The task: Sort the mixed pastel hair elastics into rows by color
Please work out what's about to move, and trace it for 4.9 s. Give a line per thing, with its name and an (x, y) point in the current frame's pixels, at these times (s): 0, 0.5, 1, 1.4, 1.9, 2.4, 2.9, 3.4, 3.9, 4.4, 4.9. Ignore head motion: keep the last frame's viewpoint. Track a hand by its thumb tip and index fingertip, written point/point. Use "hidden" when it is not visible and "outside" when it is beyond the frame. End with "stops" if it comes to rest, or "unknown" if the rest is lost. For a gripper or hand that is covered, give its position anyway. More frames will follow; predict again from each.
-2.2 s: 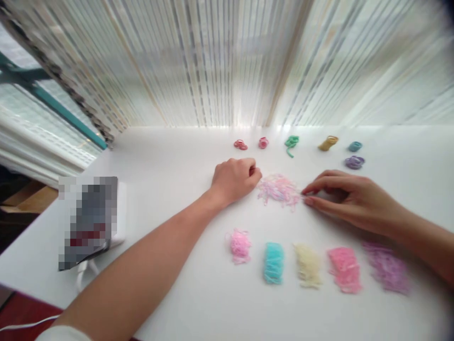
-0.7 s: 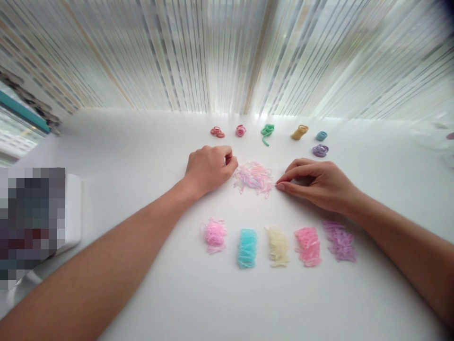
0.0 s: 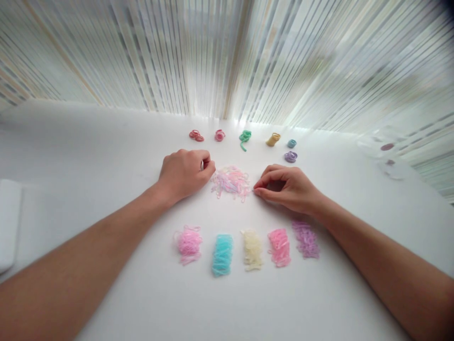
light pink hair elastic: hidden (250, 190) (251, 189) (255, 187) (256, 183) (209, 215) (194, 230) (193, 231) (192, 232) (192, 231) hidden
right hand: (254, 192)/(255, 193) (254, 192)/(254, 190) (254, 189)/(257, 192) (258, 191)/(263, 193) (261, 183)/(265, 189) (215, 217)/(220, 224) (205, 223)/(203, 231) (204, 225)/(200, 231) (204, 226)/(199, 233) (205, 225)/(200, 232) (209, 216)/(211, 219)

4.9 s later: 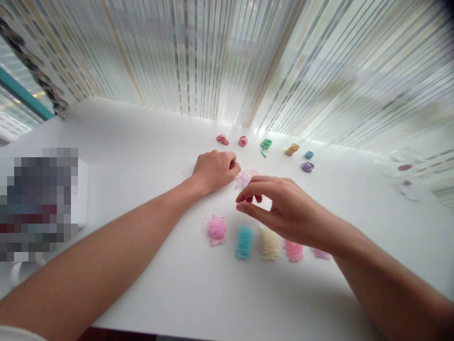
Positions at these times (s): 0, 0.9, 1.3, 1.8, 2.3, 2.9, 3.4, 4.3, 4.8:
pale yellow hair elastic: hidden hidden hidden (269, 187) (268, 188) (275, 192) (276, 221) (273, 225) hidden
right hand: (240, 205)/(240, 209) (277, 186)/(274, 186) (273, 189)/(270, 186) (273, 188)/(271, 188) (273, 187)/(272, 190) (280, 192)/(281, 196) (283, 218)/(286, 224) (286, 217)/(285, 222) (280, 183)/(277, 183)

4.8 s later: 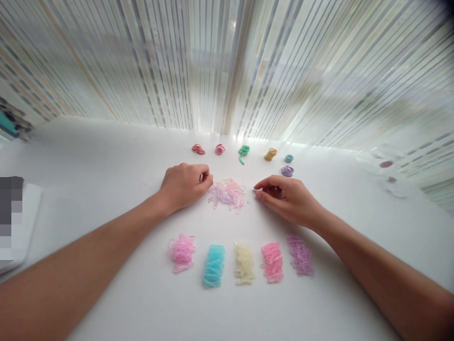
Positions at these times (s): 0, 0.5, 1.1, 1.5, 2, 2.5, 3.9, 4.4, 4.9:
pale yellow hair elastic: hidden hidden hidden (243, 198) (249, 194) (253, 192) (247, 252) (247, 252) hidden
right hand: (257, 193)/(256, 193) (253, 197)/(249, 195) (252, 200)/(250, 198) (249, 198)/(246, 199) (256, 195)/(256, 198) (259, 191)/(260, 196) (255, 252)/(256, 260) (256, 252)/(255, 260) (258, 244)/(260, 250)

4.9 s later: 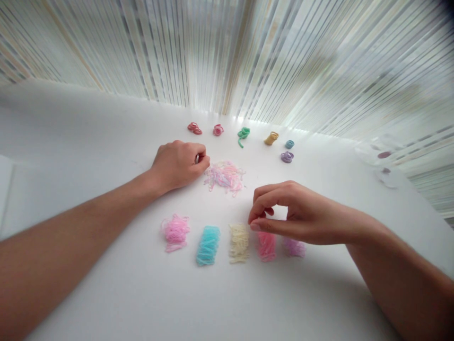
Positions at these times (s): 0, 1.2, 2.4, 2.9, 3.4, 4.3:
lilac hair elastic: hidden hidden (247, 177) (279, 165) (290, 213) (290, 220)
right hand: (253, 225)/(255, 231) (252, 180)/(246, 175) (255, 179)/(253, 181) (290, 168)/(289, 171) (300, 213)/(302, 217) (300, 222)/(303, 226)

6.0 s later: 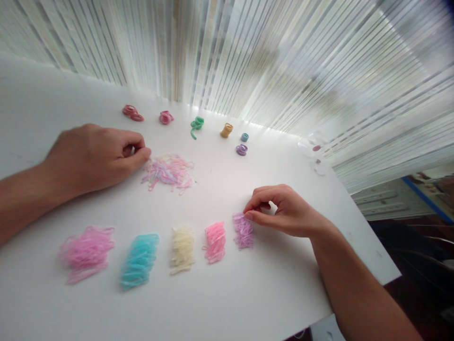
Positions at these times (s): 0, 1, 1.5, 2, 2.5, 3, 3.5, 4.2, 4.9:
lilac hair elastic: hidden hidden hidden hidden (190, 164) (197, 160) (200, 168) stops
right hand: (248, 215)/(248, 219) (245, 183)/(243, 182) (203, 154)/(200, 154) (194, 166)/(189, 167) (193, 161)/(195, 165) (198, 159)/(202, 163) (208, 168)/(202, 162) (203, 164)/(205, 167) (202, 163)/(206, 166)

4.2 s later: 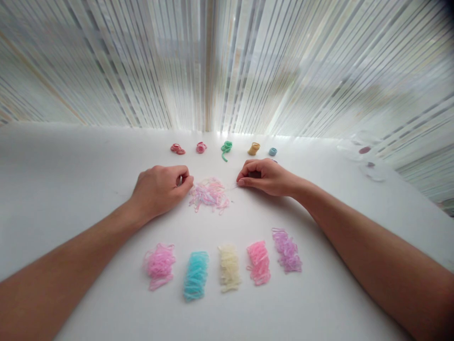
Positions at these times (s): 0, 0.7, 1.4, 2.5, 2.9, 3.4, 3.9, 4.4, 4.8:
lilac hair elastic: (233, 187) (233, 185) (234, 184) (260, 191) (275, 210) (276, 221) (278, 224) (279, 227) (279, 229)
right hand: (237, 183)/(239, 185) (237, 182)/(240, 184) (238, 181)/(240, 183) (264, 187)/(268, 196) (281, 206)/(285, 216) (281, 219)/(286, 228) (283, 222)/(289, 232) (290, 225)/(294, 234) (293, 224)/(295, 234)

